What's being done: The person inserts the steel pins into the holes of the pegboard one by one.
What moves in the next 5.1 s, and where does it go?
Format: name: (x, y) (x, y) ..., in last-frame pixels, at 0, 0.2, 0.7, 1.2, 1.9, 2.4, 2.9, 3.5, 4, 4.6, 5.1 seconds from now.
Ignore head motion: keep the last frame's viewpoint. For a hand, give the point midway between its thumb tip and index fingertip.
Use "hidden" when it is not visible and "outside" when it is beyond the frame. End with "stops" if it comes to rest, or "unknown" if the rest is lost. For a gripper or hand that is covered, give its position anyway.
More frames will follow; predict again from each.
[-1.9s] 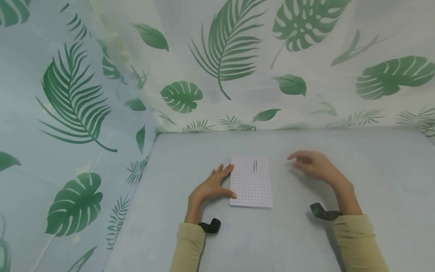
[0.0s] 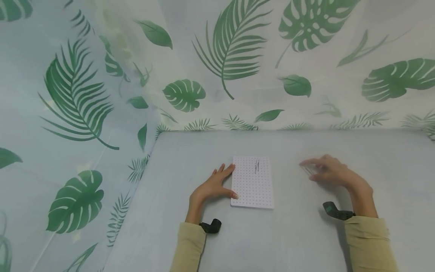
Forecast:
thin steel pin: hidden hidden (309, 167) (309, 165) (298, 160) (283, 162) (275, 163) (264, 167) (260, 167) (257, 168) (257, 169)
right hand: (312, 172) (313, 171) (316, 168) (318, 163) (306, 153) (292, 155) (283, 157) (272, 163) (269, 165) (265, 168) (271, 166)

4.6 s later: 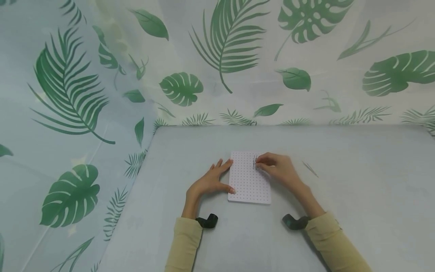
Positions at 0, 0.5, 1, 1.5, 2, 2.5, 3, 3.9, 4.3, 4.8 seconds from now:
right hand: (264, 164) (269, 161) (288, 154) (302, 154) (314, 160) (318, 167) (318, 170) (319, 169) (320, 165) (321, 158)

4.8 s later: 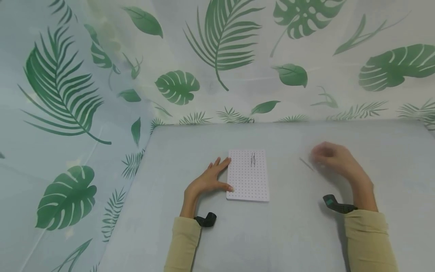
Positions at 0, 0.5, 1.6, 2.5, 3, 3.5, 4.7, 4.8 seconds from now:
thin steel pin: (311, 161) (305, 157) (290, 157) (275, 161) (267, 162) (260, 163) (253, 165) (253, 165)
right hand: (318, 155) (313, 152) (297, 154) (283, 158) (276, 159) (270, 160) (260, 165) (260, 165)

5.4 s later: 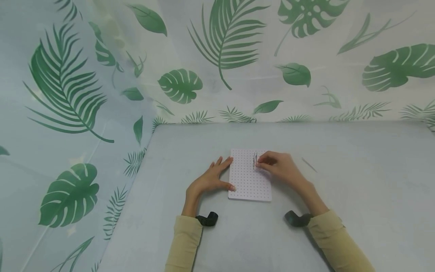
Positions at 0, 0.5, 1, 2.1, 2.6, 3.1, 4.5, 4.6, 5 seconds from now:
right hand: (265, 165) (274, 160) (283, 156) (308, 161) (319, 161) (316, 163) (314, 160) stops

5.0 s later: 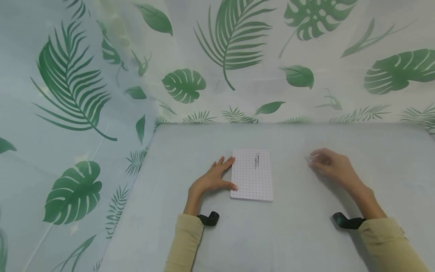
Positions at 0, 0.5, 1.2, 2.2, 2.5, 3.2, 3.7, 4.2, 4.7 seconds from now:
thin steel pin: (309, 161) (301, 159) (278, 162) (260, 162) stops
right hand: (318, 160) (308, 158) (286, 158) (270, 159) (268, 160) (268, 163) (283, 158) (307, 155) (317, 160)

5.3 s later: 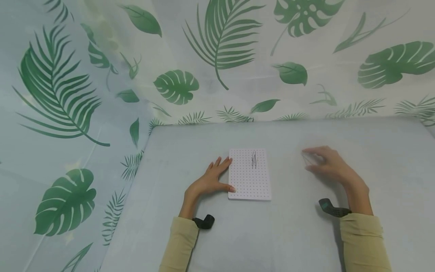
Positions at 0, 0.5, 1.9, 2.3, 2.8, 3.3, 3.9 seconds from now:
thin steel pin: (308, 159) (308, 159) (307, 157) (303, 155) (295, 157) (289, 158) (281, 160)
right hand: (312, 160) (311, 160) (318, 152) (312, 151) (304, 152) (297, 154) (290, 156)

